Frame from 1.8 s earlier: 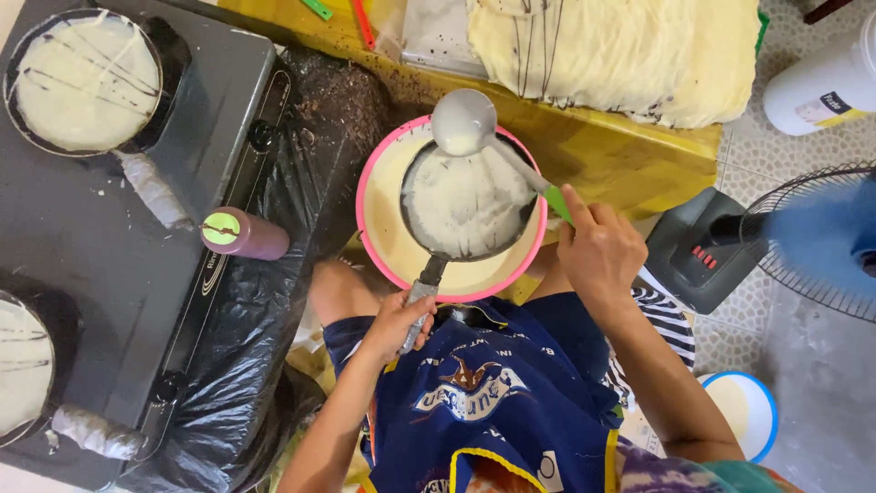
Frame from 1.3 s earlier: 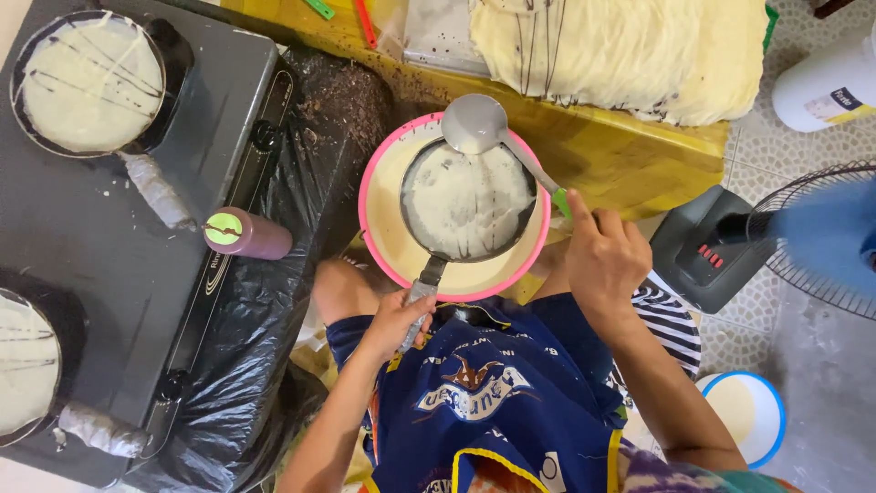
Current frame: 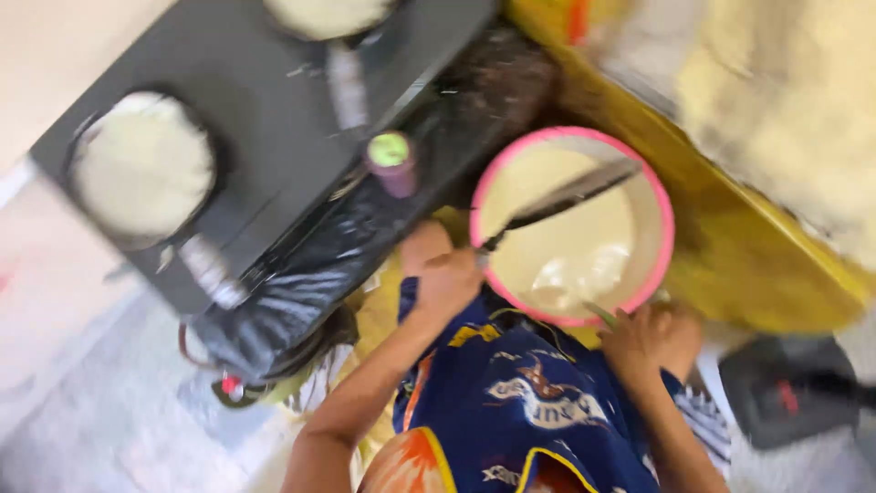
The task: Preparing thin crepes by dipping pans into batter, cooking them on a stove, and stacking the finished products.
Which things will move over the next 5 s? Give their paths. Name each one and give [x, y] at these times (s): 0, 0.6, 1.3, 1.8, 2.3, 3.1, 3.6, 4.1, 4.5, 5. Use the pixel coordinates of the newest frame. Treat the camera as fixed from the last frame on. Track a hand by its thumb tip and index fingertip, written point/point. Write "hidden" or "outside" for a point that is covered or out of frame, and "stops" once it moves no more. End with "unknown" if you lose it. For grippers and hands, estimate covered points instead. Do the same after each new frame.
black crepe pan with taped handle: [572, 194] [501, 158] [122, 166] [153, 182] stops
black crepe pan with taped handle: [142, 168] [110, 157] [445, 96] [797, 71] [788, 53] [253, 165] [368, 227] [560, 257] [553, 238] [270, 169]
ladle with green handle: [597, 312] [597, 331] [597, 331] [597, 331] [597, 331] [597, 331] [597, 331] [597, 331] [597, 331] [589, 312]
chocolate squeeze bottle with green cap: [393, 164] [393, 164] [393, 164] [393, 164] [393, 164] [393, 164] [509, 193] [591, 287] [634, 271] [408, 145]
left hand: [487, 266]/[469, 266] [383, 252]/[388, 255] [201, 242]/[226, 253] unknown
right hand: [602, 333]/[607, 321] [164, 243]/[175, 250] [540, 238]/[503, 227] [728, 207]/[752, 187] [798, 181]/[834, 139] [409, 221]/[422, 197] [487, 202]/[521, 158] [597, 314]/[610, 271] [614, 287]/[647, 258] [390, 168]/[415, 119]

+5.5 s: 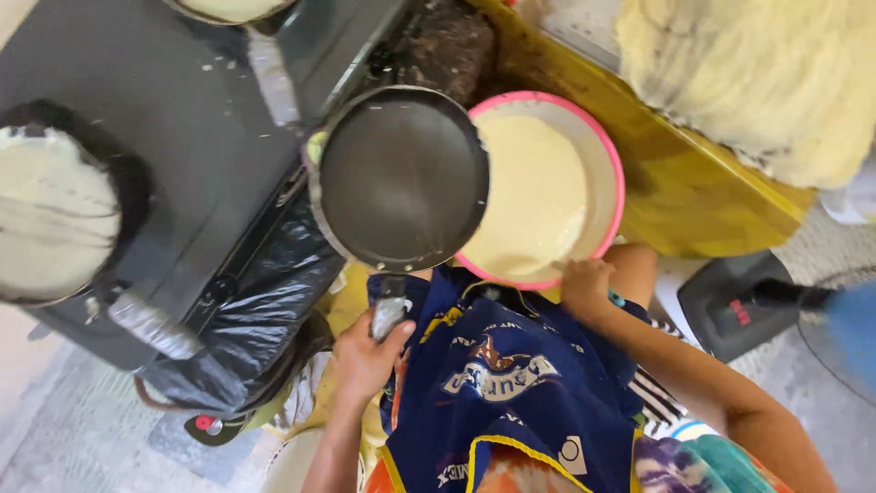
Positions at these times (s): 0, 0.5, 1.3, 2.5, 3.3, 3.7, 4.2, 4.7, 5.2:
black crepe pan with taped handle: [400, 179] [519, 179] [507, 155] [606, 196] [629, 195] [576, 183] [587, 191] [552, 160] [551, 178]
black crepe pan with taped handle: [233, 7] [233, 7] [233, 7] [233, 7] [233, 7] [233, 7] [233, 7] [233, 7] outside
ladle with green handle: [561, 266] [632, 220] [594, 167] [598, 188] [643, 192] [647, 202] [566, 280] [578, 264] [588, 285]
left hand: [410, 324]/[393, 329] [450, 265]/[420, 269] [443, 229]/[431, 249] [494, 257]/[473, 267] [513, 289]/[500, 296] [468, 259]/[435, 253] [454, 250]/[426, 243] [467, 255]/[442, 254] [503, 284]/[500, 296]
right hand: [562, 275]/[573, 266] [672, 240]/[673, 238] [667, 225]/[653, 195] [639, 252]/[649, 225] [701, 273]/[703, 242] [681, 269]/[695, 248] [586, 305]/[582, 295] [570, 271]/[570, 255] [272, 111]/[297, 125]

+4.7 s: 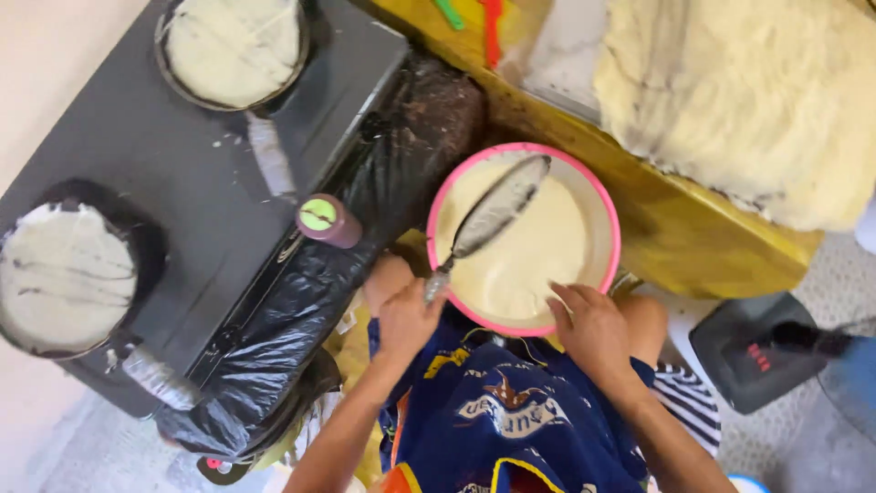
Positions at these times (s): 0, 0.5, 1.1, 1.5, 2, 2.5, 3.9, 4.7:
black crepe pan with taped handle: [501, 205] [509, 220] [242, 46] [245, 58] [251, 83] stops
black crepe pan with taped handle: [230, 45] [239, 53] outside [646, 122] [685, 79] [594, 29] [518, 274] [257, 248]
ladle with green handle: [558, 299] [569, 320] [583, 347] [583, 347] [583, 347] [583, 347] [583, 347] [565, 312]
chocolate squeeze bottle with green cap: [330, 222] [330, 222] [330, 222] [330, 222] [330, 222] [330, 222] [558, 255] [435, 214]
left hand: [448, 292]/[425, 291] [480, 320]/[479, 332] [327, 118]/[345, 136] [292, 128]/[322, 144] [411, 315]/[440, 318] [491, 278]/[482, 257] [487, 364]/[476, 373] [350, 379]/[347, 383]
right hand: [549, 306]/[550, 290] [261, 169]/[287, 179] [545, 160]/[525, 164] [664, 241]/[664, 245] [730, 181]/[750, 143] [686, 153]/[697, 117] [571, 287]/[580, 254] [415, 249]/[436, 198]

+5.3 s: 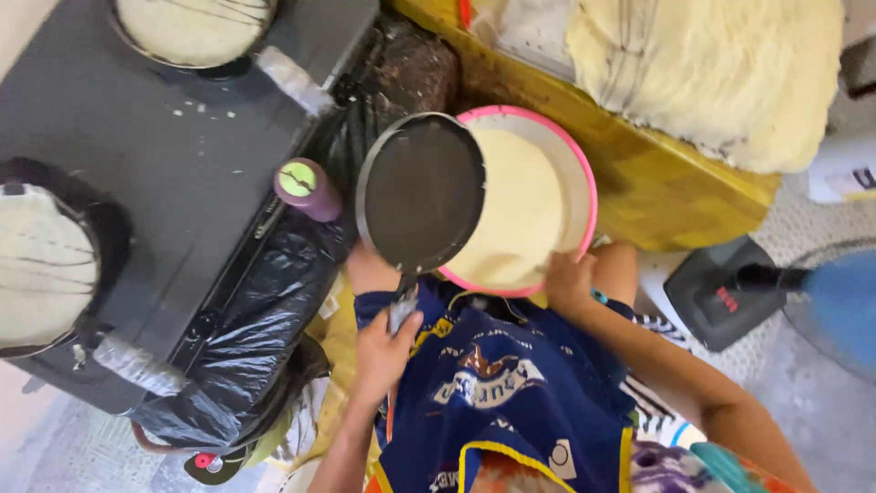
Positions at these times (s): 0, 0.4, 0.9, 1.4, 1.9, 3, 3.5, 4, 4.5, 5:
black crepe pan with taped handle: [38, 268] [38, 268] [38, 268] [38, 268] [38, 268] [38, 268] [38, 268] [38, 268] [38, 268] [11, 266]
black crepe pan with taped handle: [422, 192] [498, 207] [500, 195] [479, 184] [528, 166] [587, 227] [537, 206] [549, 218] [510, 207] [473, 214]
ladle with green handle: [550, 267] [605, 235] [583, 227] [581, 185] [589, 228] [629, 213] [599, 266] [571, 287] [564, 292] [567, 300]
left hand: [415, 318]/[405, 330] [450, 288]/[423, 301] [449, 262]/[437, 279] [439, 261]/[441, 286] [496, 268]/[496, 286] [507, 308]/[494, 320] [460, 281]/[429, 279] [456, 269]/[443, 279] [455, 279]/[436, 283] [379, 293]/[370, 294]
right hand: [548, 273]/[557, 260] [640, 258]/[640, 259] [655, 275]/[646, 248] [649, 248]/[641, 209] [672, 288]/[654, 258] [662, 287]/[676, 257] [627, 301]/[637, 288] [589, 321]/[591, 300] [566, 310]/[569, 283] [134, 342]/[163, 331]

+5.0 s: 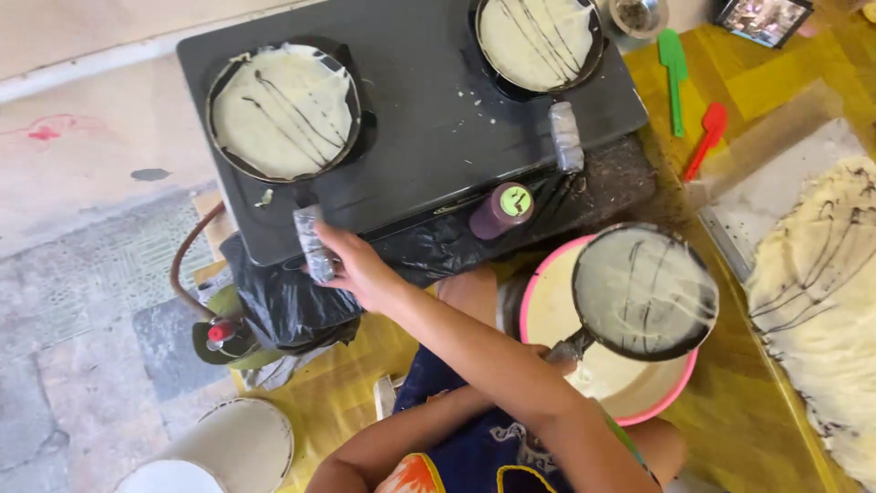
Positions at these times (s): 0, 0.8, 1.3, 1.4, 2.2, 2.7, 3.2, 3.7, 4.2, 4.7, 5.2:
black crepe pan with taped handle: [283, 114] [602, 206] outside [860, 251] [473, 163] [406, 217] [614, 330] [611, 319] [295, 222] [596, 277] [606, 276]
black crepe pan with taped handle: [643, 292] [306, 129] [315, 154] stops
ladle with green handle: [647, 413] [647, 428] [647, 428] [647, 428] [647, 428] [647, 428] [647, 428] [647, 428] [647, 428] [638, 401] [736, 382]
chocolate squeeze bottle with green cap: [501, 212] [501, 212] [501, 212] [501, 212] [515, 216] [524, 218] [662, 324] [692, 385] [507, 223] [531, 210] [531, 210]
left hand: [490, 305]/[478, 301] [316, 222]/[333, 237] [334, 326]/[375, 346] [340, 320]/[378, 343] [542, 345]/[527, 330] [434, 359]/[422, 364] [554, 399]/[535, 394] [551, 392]/[532, 395] [380, 368]/[374, 362] [541, 367]/[517, 358] [547, 321]/[515, 314]
right hand: [321, 224]/[323, 228] [654, 346]/[645, 354] [840, 369]/outside [846, 362]/outside [550, 317]/[526, 323] [507, 225]/[545, 197] [650, 359]/[668, 328] [658, 379]/[690, 354] [479, 244]/[520, 202] [636, 412]/[640, 411] [759, 427]/[759, 426]

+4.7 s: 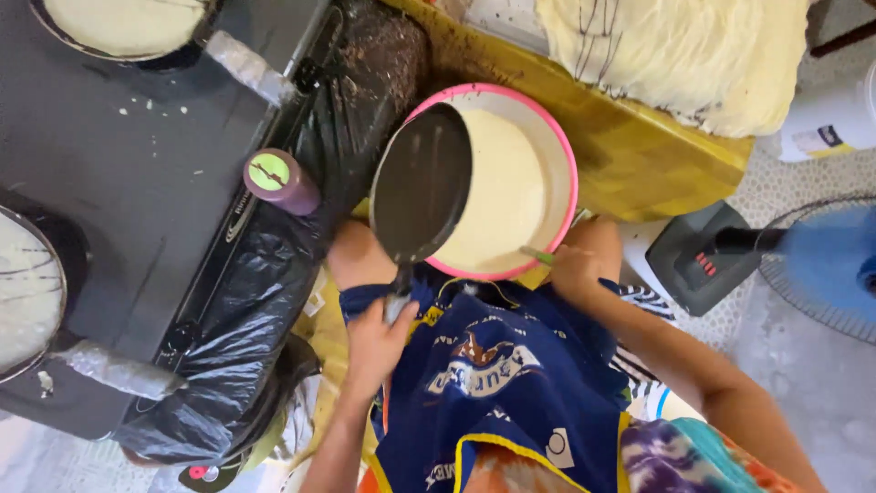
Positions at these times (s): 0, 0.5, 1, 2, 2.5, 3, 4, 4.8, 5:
black crepe pan with taped handle: [420, 185] [442, 170] [449, 153] [484, 147] [484, 175] [467, 167] [480, 166] [354, 77] outside
black crepe pan with taped handle: [123, 19] [123, 19] [123, 19] [123, 19] [123, 19] [123, 19] [123, 19] outside outside
ladle with green handle: [542, 256] [587, 198] [532, 183] [531, 166] [552, 170] [580, 190] [541, 280] [509, 290] [509, 290]
left hand: [415, 309]/[393, 313] [405, 257]/[376, 269] [410, 225]/[403, 246] [442, 226]/[441, 250] [438, 259]/[423, 275] [427, 258]/[398, 267] [415, 251]/[399, 258] [362, 204]/[373, 226] [264, 84]/[287, 106]
right hand: [555, 259]/[558, 255] [635, 215]/[635, 215] [598, 227]/[584, 201] [590, 232]/[584, 199] [578, 237]/[587, 210] [608, 253]/[616, 231] [563, 269]/[573, 266] [183, 12]/[189, 29] [380, 1]/outside

